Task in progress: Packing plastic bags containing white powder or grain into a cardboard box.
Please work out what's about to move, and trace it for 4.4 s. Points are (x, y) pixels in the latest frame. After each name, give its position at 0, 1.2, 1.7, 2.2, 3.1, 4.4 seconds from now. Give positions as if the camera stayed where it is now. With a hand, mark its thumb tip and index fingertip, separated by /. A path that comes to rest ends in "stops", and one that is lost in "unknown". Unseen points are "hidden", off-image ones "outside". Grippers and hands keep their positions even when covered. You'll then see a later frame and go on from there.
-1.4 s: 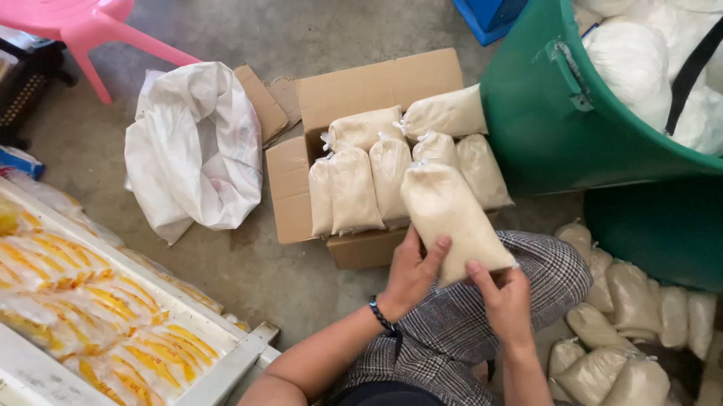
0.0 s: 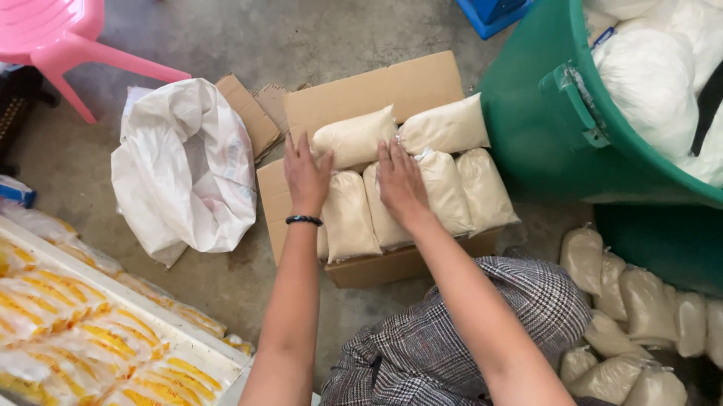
left hand: (329, 149)/(308, 130) (374, 142)/(363, 117) (410, 188)/(401, 156) outside outside outside
right hand: (377, 171)/(381, 140) (384, 170)/(381, 140) (567, 258)/(574, 222) outside outside outside

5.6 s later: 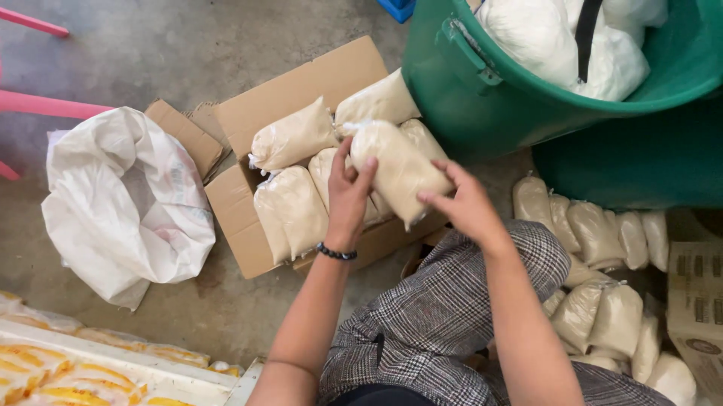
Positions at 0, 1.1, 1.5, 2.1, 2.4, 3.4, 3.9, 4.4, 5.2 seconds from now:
plastic bag of white powder: (395, 169) (368, 152) (360, 163) stops
printed cardboard box: (697, 304) (697, 304) (697, 304) (697, 304) outside outside outside outside (641, 310)
left hand: (370, 160)/(350, 139) (386, 161)/(359, 133) (467, 188)/(451, 144) outside outside outside (620, 313)/(649, 282) (589, 301)/(603, 272) (537, 298)/(527, 294)
right hand: (418, 199)/(428, 162) (395, 193)/(403, 158) (494, 200)/(505, 177) outside outside (687, 393)/(694, 380) (712, 346)/(715, 333) outside (667, 401)/(700, 404)

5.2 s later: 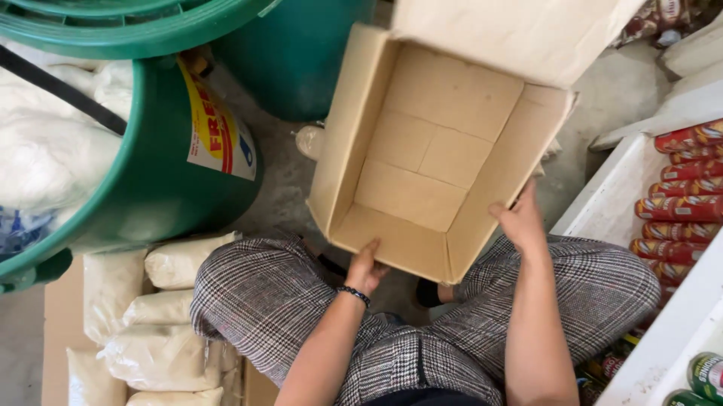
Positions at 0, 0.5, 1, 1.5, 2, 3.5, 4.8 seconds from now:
printed cardboard box: (429, 158) (381, 181) (389, 199) (386, 201) (375, 203) (363, 218) (358, 198)
pile of powder bags: (520, 143) (520, 143) (520, 143) (520, 143) (517, 155) (542, 108) (542, 108)
left hand: (377, 239)/(380, 237) (526, 289)/(520, 268) (461, 184)/(452, 164) (490, 176)/(475, 167) (480, 167)/(483, 178) (455, 189)/(439, 194) (476, 200)/(445, 207)
right hand: (493, 203)/(515, 172) (473, 220)/(479, 178) (638, 212)/(647, 168) (574, 191)/(615, 187) (565, 201)/(527, 206) (490, 175)/(481, 179) (438, 139)/(438, 137)

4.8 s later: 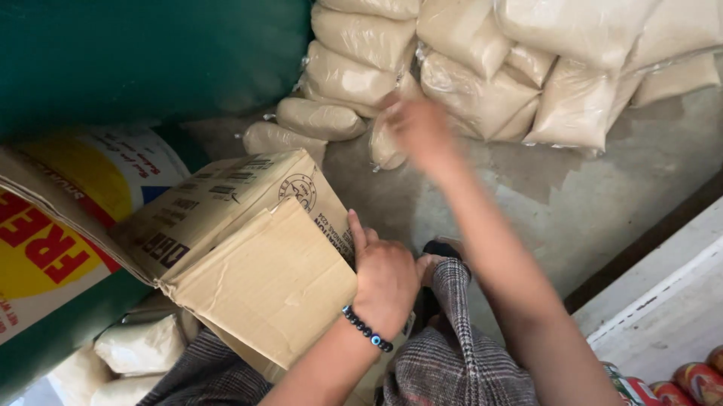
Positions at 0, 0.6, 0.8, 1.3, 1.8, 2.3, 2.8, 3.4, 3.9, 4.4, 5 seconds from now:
printed cardboard box: (243, 265) (242, 265) (241, 265) (241, 268) (253, 264) (286, 271) (291, 281) (291, 259) (287, 286) (280, 264) (284, 264)
plastic bag of white powder: (321, 118) (312, 122) (313, 123) (542, 63) (485, 271) stops
plastic bag of white powder: (282, 143) (282, 143) (282, 143) (282, 143) (281, 144) (389, 175) (450, 220) (450, 220) (450, 220) (450, 220) (441, 215)
left hand: (427, 257)/(383, 260) (428, 258)/(387, 256) (425, 257)/(387, 257) (423, 258)/(386, 259) (401, 255)/(392, 260) (422, 245)/(415, 243) (226, 277)/(154, 263) (239, 279)/(183, 261) (226, 247)/(181, 205) (226, 182)/(205, 156) (443, 264)/(438, 243)
right hand: (391, 128)/(393, 122) (342, 149)/(338, 136) (348, 148)/(348, 136) (580, 89)/(589, 91) (323, 166)/(322, 156) (404, 191)/(416, 183) (445, 245)/(450, 211) (361, 243)/(364, 191) (394, 309)/(390, 267) (344, 241)/(346, 192) (453, 226)/(464, 199)

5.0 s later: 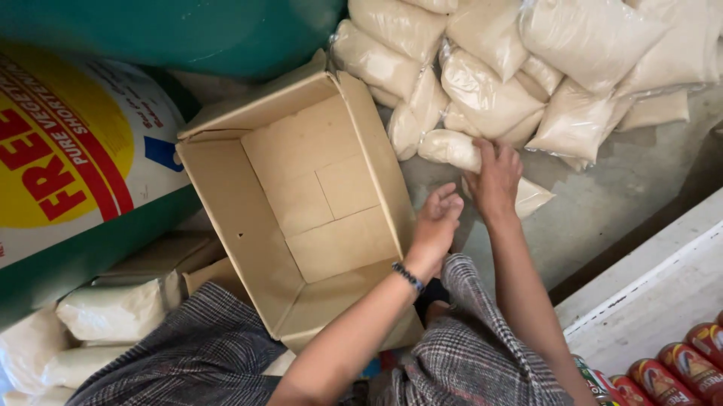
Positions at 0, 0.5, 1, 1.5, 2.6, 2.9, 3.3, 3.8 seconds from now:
plastic bag of white powder: (529, 197) (529, 197) (529, 197) (529, 197) (523, 197) (522, 187) (524, 185) (354, 188)
plastic bag of white powder: (458, 150) (476, 201) (297, 206) (320, 138) (324, 121) stops
left hand: (459, 202)/(452, 187) (460, 187)/(453, 164) (273, 202)/(275, 192) (319, 167)/(301, 159) (496, 182)/(486, 162) (489, 188)/(479, 165) (487, 179)/(485, 175) (323, 203)/(310, 188)
right hand: (465, 171)/(477, 142) (526, 194)/(519, 184) (321, 207)/(341, 161) (348, 179)/(347, 149) (556, 206)/(583, 202) (537, 196)/(555, 196) (536, 195)/(563, 189) (384, 218)/(406, 153)

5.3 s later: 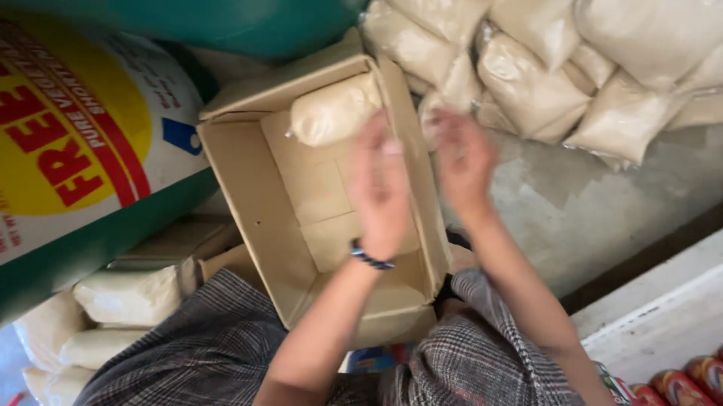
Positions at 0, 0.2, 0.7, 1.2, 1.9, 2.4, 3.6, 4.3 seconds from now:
plastic bag of white powder: (450, 96) (455, 94) (454, 116) (497, 187) (317, 222) (347, 181) (362, 181) (362, 181)
plastic bag of white powder: (529, 88) (529, 88) (529, 88) (529, 88) (529, 88) (529, 88) (533, 104) (552, 147)
left hand: (394, 149)/(382, 117) (476, 113)/(450, 91) (483, 142)/(478, 140) (506, 208)/(491, 193) (295, 235)/(289, 225) (325, 200)/(301, 179) (512, 100)/(488, 63) (501, 147)/(488, 137)
right hand: (445, 132)/(439, 118) (474, 136)/(477, 121) (484, 138)/(486, 134) (541, 172)/(556, 152) (344, 241)/(332, 197) (367, 217)/(366, 188) (548, 147)/(557, 137) (584, 167)/(571, 164)

